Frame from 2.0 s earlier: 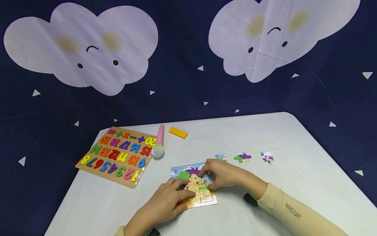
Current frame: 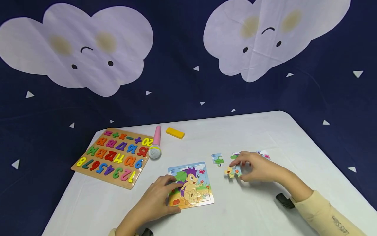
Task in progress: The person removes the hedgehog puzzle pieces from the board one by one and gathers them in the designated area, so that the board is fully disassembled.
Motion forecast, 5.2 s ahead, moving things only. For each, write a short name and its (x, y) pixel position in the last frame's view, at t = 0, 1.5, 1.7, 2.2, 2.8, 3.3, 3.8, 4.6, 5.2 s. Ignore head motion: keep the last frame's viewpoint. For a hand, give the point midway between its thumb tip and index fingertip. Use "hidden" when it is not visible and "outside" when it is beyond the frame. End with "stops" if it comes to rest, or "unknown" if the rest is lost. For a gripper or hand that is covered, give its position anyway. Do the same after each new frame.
puzzle piece with hedgehog face and red flower: (233, 172) (270, 172) stops
left hand: (183, 198) (183, 199) (183, 199) (183, 199) (183, 199) (183, 200) (179, 207) (177, 207) (182, 203)
right hand: (237, 173) (273, 173) (272, 173) (272, 174) (270, 171) (247, 165) (220, 170) (193, 184) (191, 184)

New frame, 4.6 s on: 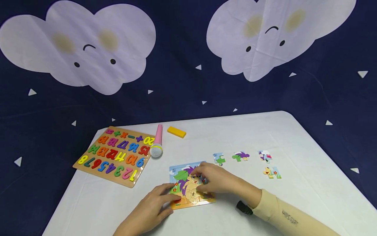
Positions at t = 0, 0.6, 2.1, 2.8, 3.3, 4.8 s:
puzzle piece with beige hedgehog torso: (190, 184) (190, 184) (191, 183) (195, 181) (216, 172) (247, 175)
left hand: (179, 207) (183, 203) (186, 205) stops
right hand: (195, 184) (193, 183) (191, 182) (197, 179) (218, 170) (248, 175)

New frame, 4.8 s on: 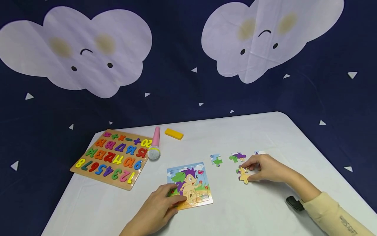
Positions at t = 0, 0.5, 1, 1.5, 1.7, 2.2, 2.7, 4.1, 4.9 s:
left hand: (184, 206) (184, 206) (184, 206) (183, 205) (180, 198) (174, 190) (174, 190) unknown
right hand: (245, 175) (245, 176) (246, 176) (241, 170) (233, 168) (204, 174) (184, 183) (177, 189) (177, 187)

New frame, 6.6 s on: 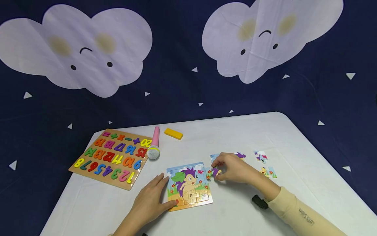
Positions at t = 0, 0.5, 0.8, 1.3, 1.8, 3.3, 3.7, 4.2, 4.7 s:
right hand: (215, 175) (222, 175) (222, 176) (222, 176) (220, 176) (202, 193) stops

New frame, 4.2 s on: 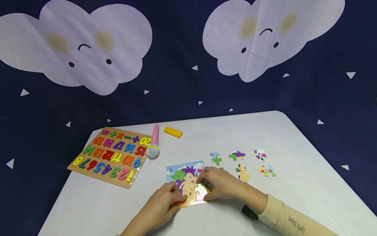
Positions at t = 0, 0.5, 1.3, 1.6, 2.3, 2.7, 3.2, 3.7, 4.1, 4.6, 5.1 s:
corner puzzle piece with sandy ground and rock: (201, 192) (201, 191) (200, 191) (201, 190) (218, 186) (238, 181) (268, 178) (276, 187) (276, 190) stops
right hand: (202, 193) (202, 192) (201, 190) (201, 189) (219, 185) (238, 181) (269, 179) (276, 187) (276, 189) stops

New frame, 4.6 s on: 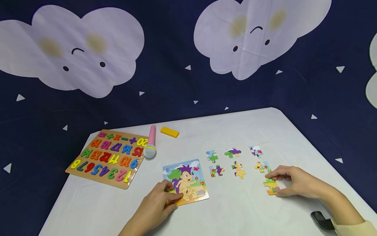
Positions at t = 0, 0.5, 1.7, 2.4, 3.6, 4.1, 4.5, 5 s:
right hand: (272, 186) (272, 187) (227, 174) (201, 185) (190, 195) (186, 195) stops

